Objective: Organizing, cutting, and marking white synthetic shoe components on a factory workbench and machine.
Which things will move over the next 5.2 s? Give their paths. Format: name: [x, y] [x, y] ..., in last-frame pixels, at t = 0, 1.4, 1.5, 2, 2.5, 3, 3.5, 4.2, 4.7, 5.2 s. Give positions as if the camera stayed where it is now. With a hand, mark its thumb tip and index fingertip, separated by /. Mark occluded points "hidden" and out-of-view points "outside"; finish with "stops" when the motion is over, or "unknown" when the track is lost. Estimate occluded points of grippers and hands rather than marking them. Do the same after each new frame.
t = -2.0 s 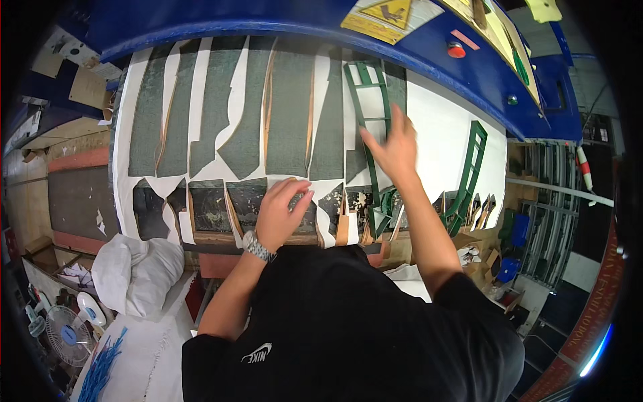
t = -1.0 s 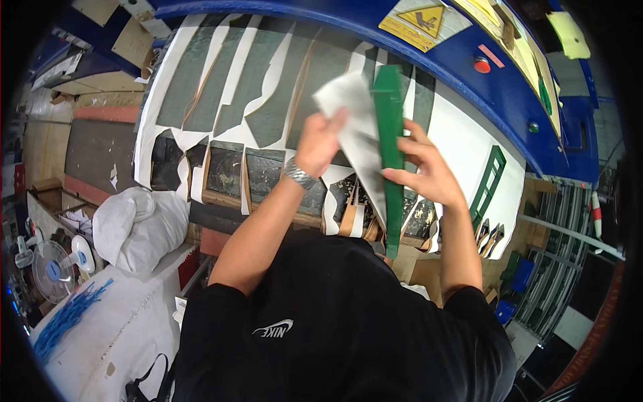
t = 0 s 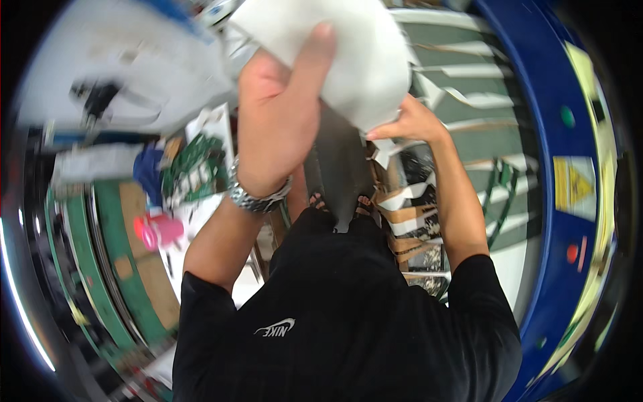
white cut shoe piece: [347, 65] [240, 269] [240, 267] hidden hidden hidden hidden hidden hidden hidden
green-handled scissors: hidden hidden hidden hidden [573, 331] hidden hidden hidden [211, 76] [162, 157]
left hand: [316, 31]/[340, 31] [273, 273]/[275, 276] [274, 280]/[277, 280] [237, 269]/[237, 266] [245, 198]/[247, 195] [270, 235]/[270, 234] [234, 222]/[236, 222] [232, 182]/[234, 180] [212, 134]/[238, 126] [172, 189]/[175, 186]
right hand: [372, 140]/[364, 118] [203, 265]/[203, 266] [209, 267]/[207, 268] [276, 162]/[280, 158] [560, 302]/[564, 300] [551, 231]/[551, 236] [573, 223]/[574, 236] unknown

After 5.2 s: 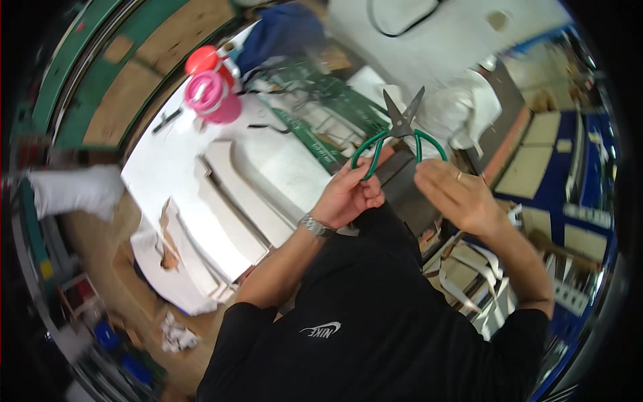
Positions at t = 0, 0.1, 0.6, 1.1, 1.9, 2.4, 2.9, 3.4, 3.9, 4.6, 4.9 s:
green-handled scissors: [401, 129] [375, 113] [388, 104] [416, 155] [287, 131] [275, 128] [261, 92] [266, 100] [322, 67] [307, 141] [317, 155]
long black ribbon: [271, 128] [271, 128] [271, 128] [280, 120] [235, 144] [216, 150] [207, 126] [249, 154] [262, 133] [248, 146] [248, 161]
left hand: [360, 162]/[365, 165] [355, 154]/[357, 155] [339, 144]/[334, 138] [275, 128]/[273, 129] [223, 169]/[225, 164] [227, 159]/[210, 168] [218, 147]/[212, 148] [232, 110]/[229, 96] [214, 134]/[229, 144] [169, 177]/[202, 186] [162, 194]/[196, 198]
right hand: [433, 197]/[420, 181] [407, 165]/[396, 148] [401, 112]/[385, 111] [413, 169]/[414, 161] [292, 111]/[287, 161] [282, 103]/[278, 155] [269, 69]/[267, 123] [274, 80]/[279, 129] [336, 69]/[329, 105] [304, 123]/[312, 170] [312, 135]/[323, 183]

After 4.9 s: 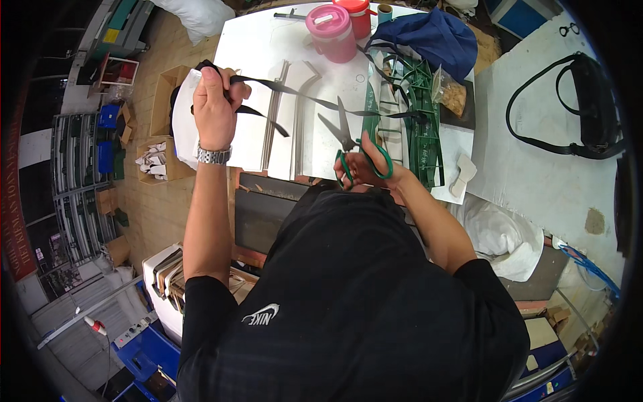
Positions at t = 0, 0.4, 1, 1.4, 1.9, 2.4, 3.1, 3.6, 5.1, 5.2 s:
green-handled scissors: [350, 144] [337, 118] [338, 119] [335, 116] [375, 112] [399, 123] stops
long black ribbon: [311, 98] [296, 98] [333, 81] [356, 103] stops
short black ribbon strip: hidden hidden hidden [246, 160] [222, 202] [259, 168] [364, 176] [316, 129] [322, 138] [322, 136]
left hand: [203, 68]/[226, 89] [177, 108]/[202, 126] [182, 171]/[207, 183] [185, 188]/[210, 199] [194, 198]/[209, 207] [263, 171]/[273, 174] [326, 119]/[323, 113] [295, 95]/[290, 105] [290, 82]/[299, 94] [290, 80]/[299, 95]
right hand: [363, 127]/[336, 168] [351, 115]/[325, 144] [338, 124]/[336, 148] [345, 119]/[334, 144] [370, 129]/[385, 127] [346, 152]/[350, 129] [360, 170]/[359, 176] [316, 102]/[315, 107] [309, 111]/[304, 113] [309, 110]/[304, 112]

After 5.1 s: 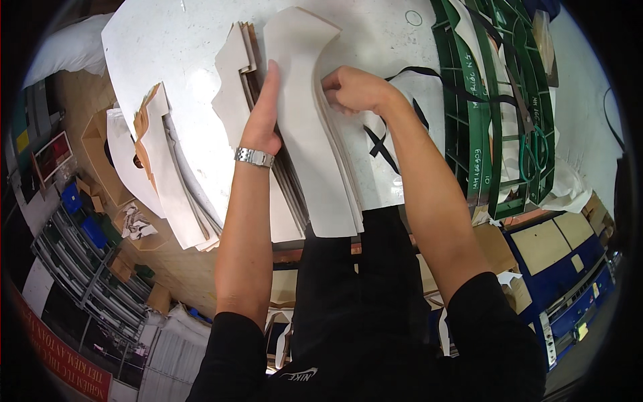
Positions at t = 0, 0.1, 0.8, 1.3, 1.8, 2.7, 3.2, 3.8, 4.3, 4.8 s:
short black ribbon strip: [377, 144] [377, 141] [336, 84] [332, 80] [319, 80] [315, 80] [312, 81] [306, 83] stops
left hand: [273, 64]/[292, 72] [273, 59]/[292, 73] [272, 93]/[260, 80] [270, 89]/[249, 73] [265, 93]/[253, 78] [305, 85]/[307, 78] [301, 95]/[306, 79] [298, 77]/[292, 88] [273, 82]/[270, 84] [281, 87]/[284, 95]
right hand: [329, 99]/[320, 105] [331, 99]/[321, 104] [361, 85]/[357, 83] [361, 74]/[359, 66] [321, 69]/[328, 66] [316, 84]/[314, 75] [315, 72]/[317, 71] [308, 85]/[311, 69] [339, 76]/[344, 74] [326, 62]/[325, 74]

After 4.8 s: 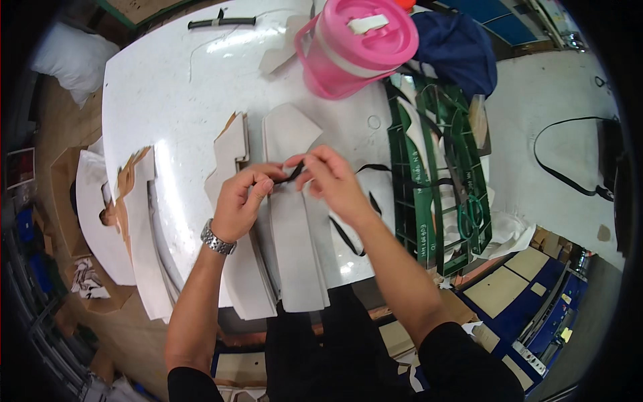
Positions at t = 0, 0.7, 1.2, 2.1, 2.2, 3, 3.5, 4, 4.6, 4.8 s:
long black ribbon: [384, 168] [384, 168] [384, 168] [384, 168] [384, 168] [384, 168] [384, 168] [384, 168] [377, 169] [402, 182]
left hand: [271, 180]/[271, 186] [274, 184]/[271, 182] [284, 180]/[284, 166] [276, 174]/[274, 179] [275, 176]/[273, 179] [272, 176]/[274, 166] [271, 173]/[271, 170] [270, 169]/[260, 174] [232, 123]/[230, 108] [186, 192]/[182, 181]
right hand: [307, 162]/[304, 171] [335, 142]/[334, 152] [290, 169]/[295, 164] [312, 154]/[311, 147] [308, 148]/[308, 141] [284, 179]/[281, 171] [285, 177]/[285, 171] [288, 185]/[292, 183] [351, 190]/[350, 173] [352, 191]/[360, 175]

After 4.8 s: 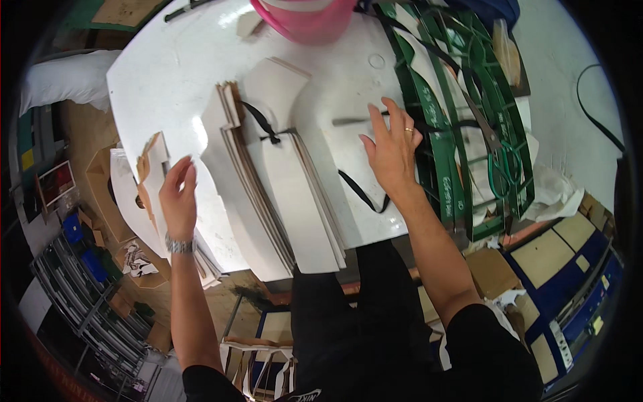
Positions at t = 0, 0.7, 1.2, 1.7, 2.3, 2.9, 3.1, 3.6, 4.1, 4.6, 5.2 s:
long black ribbon: [417, 127] [382, 115] stops
short black ribbon strip: [374, 206] [268, 175] [301, 184] [299, 184] [310, 176] [315, 172] [314, 172] [314, 167] [262, 165] [241, 162] [226, 162]
stack of notched white pieces: [238, 186] [238, 194] [239, 189] [239, 168] [236, 182] [238, 183] [238, 181] [238, 176] [246, 176] stops
left hand: [191, 167]/[189, 157] [234, 151]/[232, 159] [240, 157]/[240, 157] [250, 163]/[240, 157] [220, 164]/[229, 151] [226, 153]/[231, 153] [224, 152]/[229, 153] [223, 151]/[227, 170] [229, 168]/[234, 162] [207, 175]/[207, 175] [202, 172]/[206, 172]
right hand: [365, 141]/[371, 122] [266, 168]/[271, 170] [254, 158]/[261, 157] [261, 153]/[270, 152] [260, 157]/[262, 152] [254, 160]/[250, 157] [254, 159]/[250, 156] [262, 160]/[263, 149] [288, 175]/[284, 162] [277, 153]/[282, 148] [254, 155]/[258, 150]

